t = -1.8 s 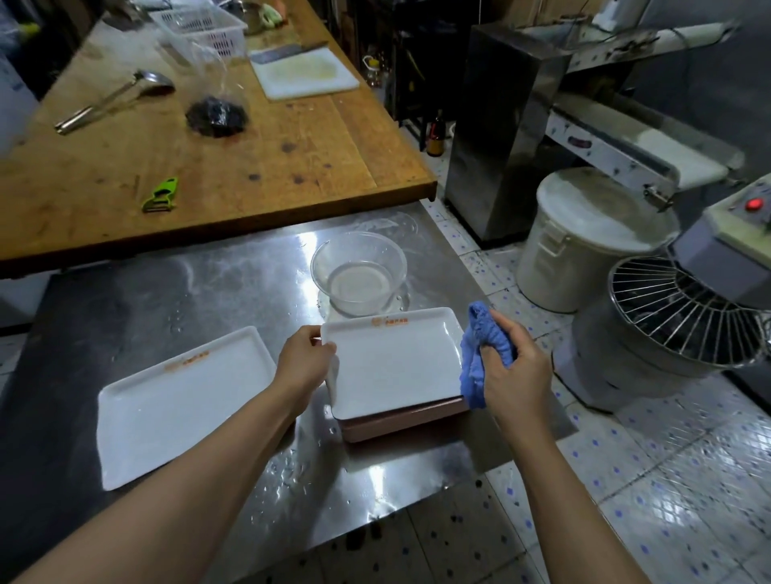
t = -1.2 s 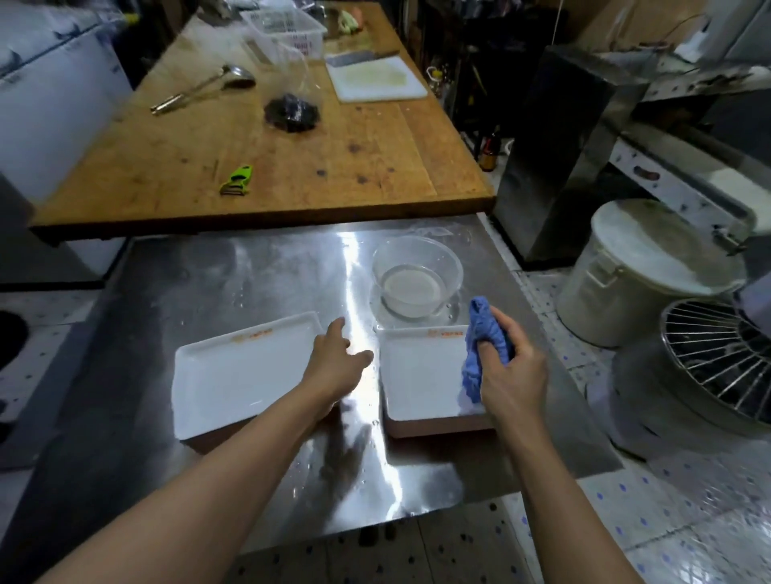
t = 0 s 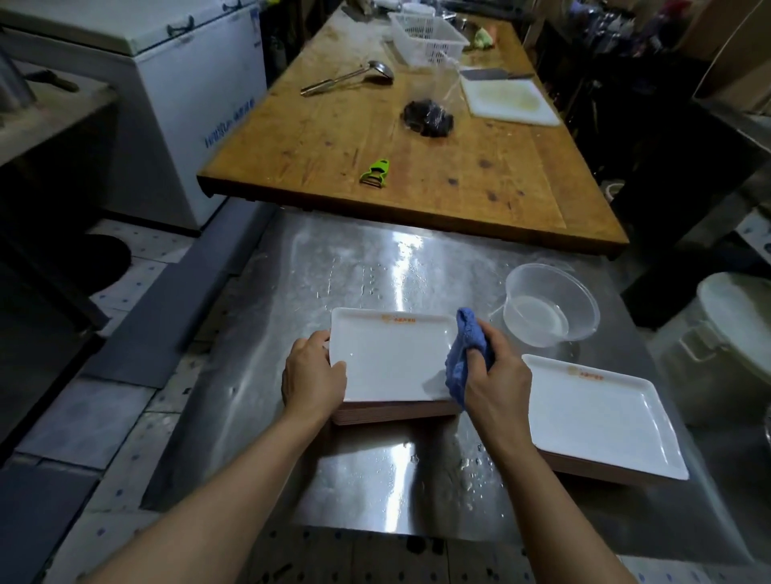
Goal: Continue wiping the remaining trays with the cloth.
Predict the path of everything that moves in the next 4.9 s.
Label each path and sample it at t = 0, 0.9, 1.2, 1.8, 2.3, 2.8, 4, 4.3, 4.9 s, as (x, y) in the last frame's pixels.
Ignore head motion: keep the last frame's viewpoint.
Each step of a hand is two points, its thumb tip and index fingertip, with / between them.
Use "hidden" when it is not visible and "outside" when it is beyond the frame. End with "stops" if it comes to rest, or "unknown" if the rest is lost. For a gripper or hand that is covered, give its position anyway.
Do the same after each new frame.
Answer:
blue cloth: (465, 349) (358, 333) (348, 345) (433, 380) (434, 336) (389, 363) (373, 239) (421, 244) (529, 246)
white rectangular tray with red underside: (394, 355) (398, 350) (399, 354) (399, 358) (392, 358) (401, 357) (416, 343) (421, 322) (427, 264)
left hand: (336, 363)/(334, 339) (331, 366)/(339, 323) (334, 369)/(351, 337) (337, 367)/(342, 335) (330, 373)/(341, 336) (335, 373)/(344, 337) (348, 270)/(365, 248) (341, 263)/(355, 236) (335, 274)/(332, 242)
right hand: (474, 342)/(459, 327) (371, 323)/(367, 316) (348, 354)/(337, 341) (432, 396)/(414, 388) (444, 333)/(438, 317) (369, 387)/(359, 354) (384, 240)/(377, 199) (434, 236)/(443, 243) (539, 255)/(534, 257)

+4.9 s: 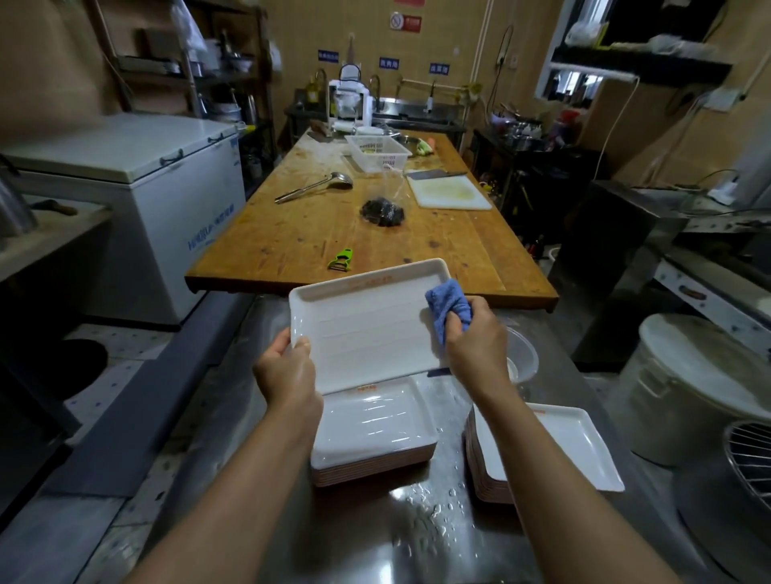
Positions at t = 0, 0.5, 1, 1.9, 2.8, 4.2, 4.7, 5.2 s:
blue cloth: (447, 306) (477, 309) (458, 342) (430, 343) (381, 326) (588, 428) (663, 464) (674, 477)
white rectangular tray with red underside: (373, 326) (397, 316) (423, 316) (386, 318) (411, 383) (498, 342) (569, 417) (571, 439)
left hand: (306, 342)/(302, 318) (345, 358)/(339, 336) (367, 324)/(368, 319) (386, 280)/(395, 303) (382, 351)/(395, 343) (476, 330)/(486, 322) (568, 434)/(574, 423) (572, 465)/(576, 445)
right hand: (455, 311)/(452, 314) (475, 312)/(482, 315) (455, 341)/(461, 339) (442, 362)/(445, 338) (391, 318)/(363, 289) (610, 430)/(613, 398) (688, 463)/(693, 444) (700, 476)/(704, 457)

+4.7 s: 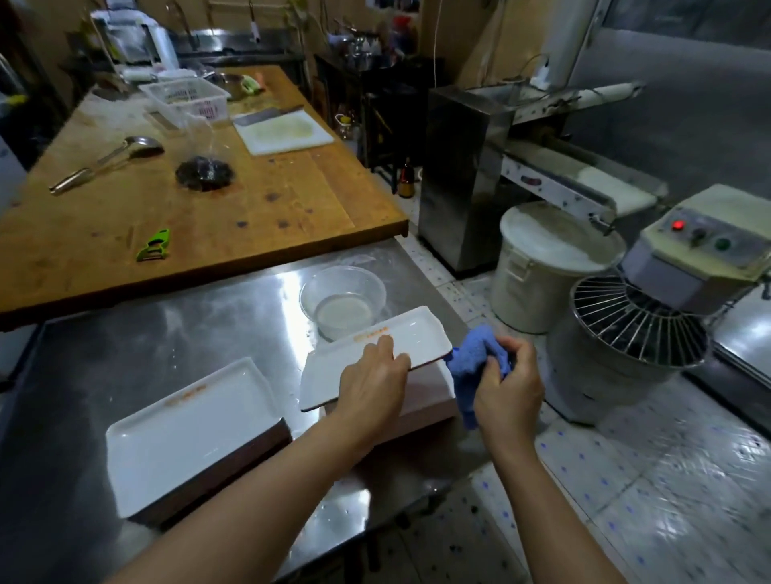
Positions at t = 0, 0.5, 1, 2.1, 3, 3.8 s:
blue cloth: (475, 365) (490, 371) (473, 361) (246, 401) (271, 380) (347, 291)
white rectangular tray with red underside: (373, 356) (395, 372) (389, 372) (366, 382) stops
white rectangular tray with red underside: (193, 434) (193, 434) (193, 434) (203, 432) (207, 417) (252, 301)
left hand: (392, 368)/(401, 352) (413, 392)/(418, 369) (419, 413)/(417, 376) (129, 479)/(114, 464) (116, 473)/(126, 432) (199, 333)/(192, 313)
right hand: (493, 356)/(494, 337) (509, 361)/(510, 343) (492, 351)/(490, 334) (261, 383)/(251, 365) (287, 362)/(277, 344) (362, 277)/(355, 264)

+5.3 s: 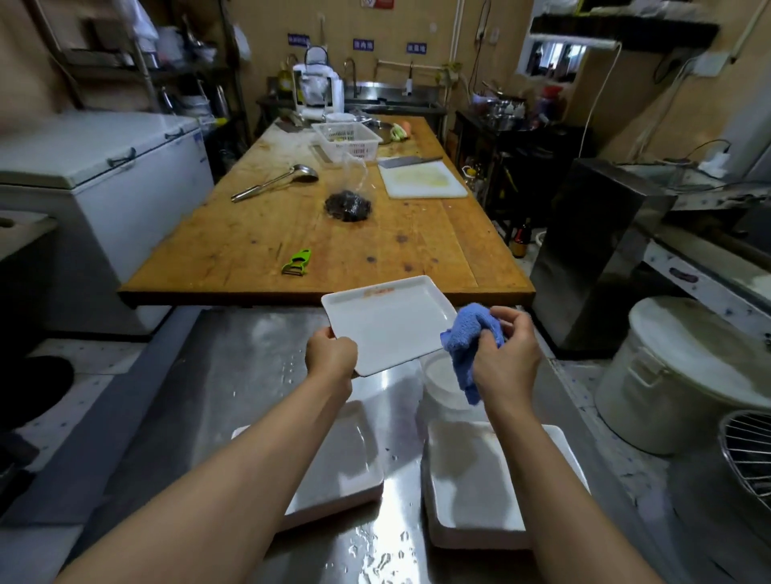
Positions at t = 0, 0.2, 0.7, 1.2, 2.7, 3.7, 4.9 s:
blue cloth: (469, 341) (402, 317) (269, 334) (241, 302) (254, 369) (293, 367) (240, 298)
white rectangular tray with red underside: (392, 324) (357, 330) (320, 349) (288, 348) (289, 337) (284, 337) (270, 427)
left hand: (345, 355)/(351, 326) (316, 370)/(325, 332) (245, 394)/(262, 342) (191, 379)/(212, 347) (212, 347)/(226, 335) (192, 342)/(205, 327) (192, 338)/(204, 332)
right hand: (489, 329)/(490, 310) (420, 302)/(418, 284) (278, 337)/(264, 305) (214, 348)/(198, 300) (224, 400)/(218, 372) (258, 398)/(259, 370) (227, 294)/(216, 278)

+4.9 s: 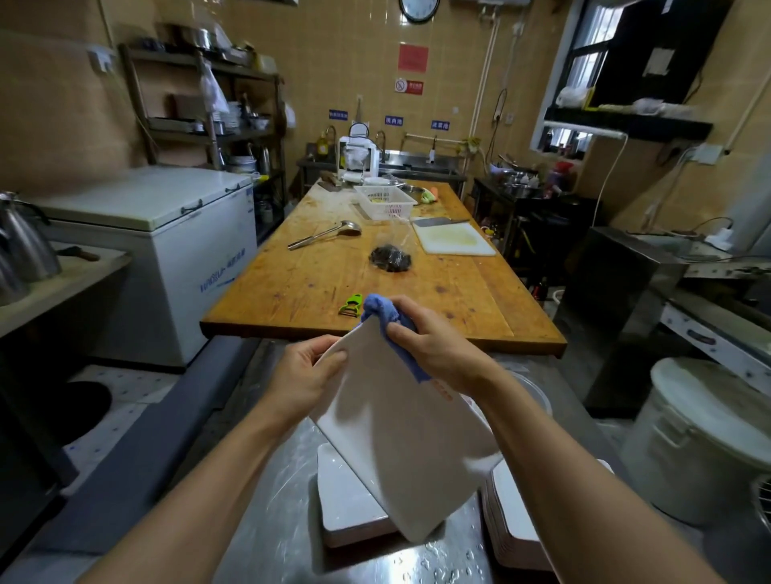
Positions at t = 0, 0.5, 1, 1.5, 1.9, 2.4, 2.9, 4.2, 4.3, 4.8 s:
blue cloth: (390, 325) (461, 380) (479, 417) (529, 370) (467, 424) (449, 353) (462, 382) (699, 518) (706, 524) (705, 523)
white rectangular tray with red underside: (405, 424) (387, 398) (404, 370) (460, 369) (427, 392) (447, 418) (434, 415) (558, 484) (556, 489) (553, 495)
left hand: (344, 353)/(361, 349) (319, 358)/(325, 349) (336, 365)/(341, 356) (391, 342)/(423, 378) (403, 376)/(418, 367) (422, 399)/(434, 373) (409, 402)/(414, 380) (579, 509)/(595, 496) (580, 518)/(593, 506) (573, 537)/(597, 519)
right hand: (385, 321)/(372, 310) (446, 366)/(437, 357) (477, 389)/(480, 387) (532, 377)/(540, 375) (460, 460)/(466, 415) (434, 365)/(424, 331) (464, 387)/(464, 358) (724, 518)/(723, 498) (729, 521)/(728, 501) (725, 513)/(724, 499)

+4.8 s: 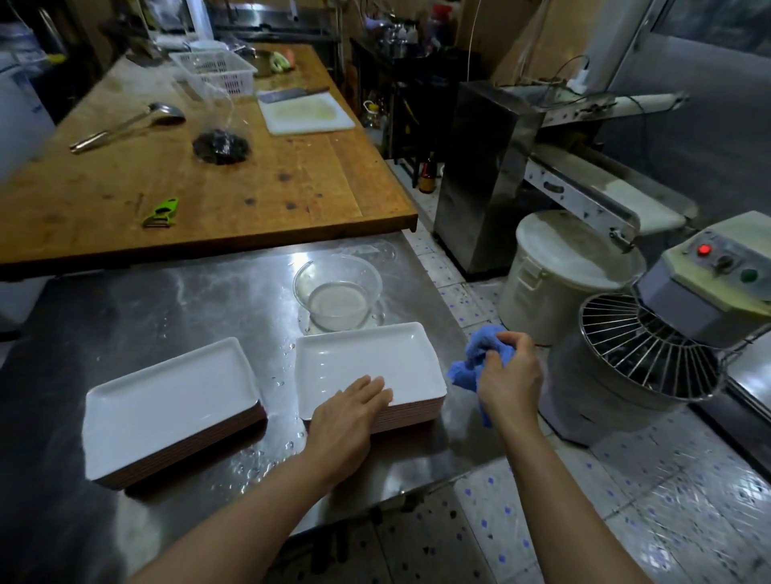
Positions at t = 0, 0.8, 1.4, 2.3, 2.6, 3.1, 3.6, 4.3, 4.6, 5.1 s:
blue cloth: (479, 360) (301, 346) (211, 383) (97, 394) (109, 429) (180, 422) (176, 394) (212, 370) (220, 378) (220, 355)
white rectangular tray with red underside: (369, 368) (385, 367) stops
white rectangular tray with red underside: (171, 405) (171, 405) (171, 405) (171, 405) (171, 405) (171, 405) (171, 405) (158, 403) (161, 402) (146, 387)
left hand: (369, 405)/(395, 382) (124, 425)/(80, 407) (88, 458)/(91, 435) (96, 451)/(87, 434) (94, 457)/(96, 440) (99, 444)/(84, 437) (99, 444)/(85, 432) (77, 448)/(78, 443) (80, 451)/(87, 450) (64, 422)/(65, 404)
right hand: (495, 347)/(496, 334) (311, 329)/(303, 319) (214, 388)/(220, 377) (94, 411)/(95, 395) (116, 442)/(109, 434) (190, 435)/(185, 423) (182, 415)/(176, 394) (227, 376)/(229, 375) (230, 381)/(234, 384) (238, 353)/(233, 370)

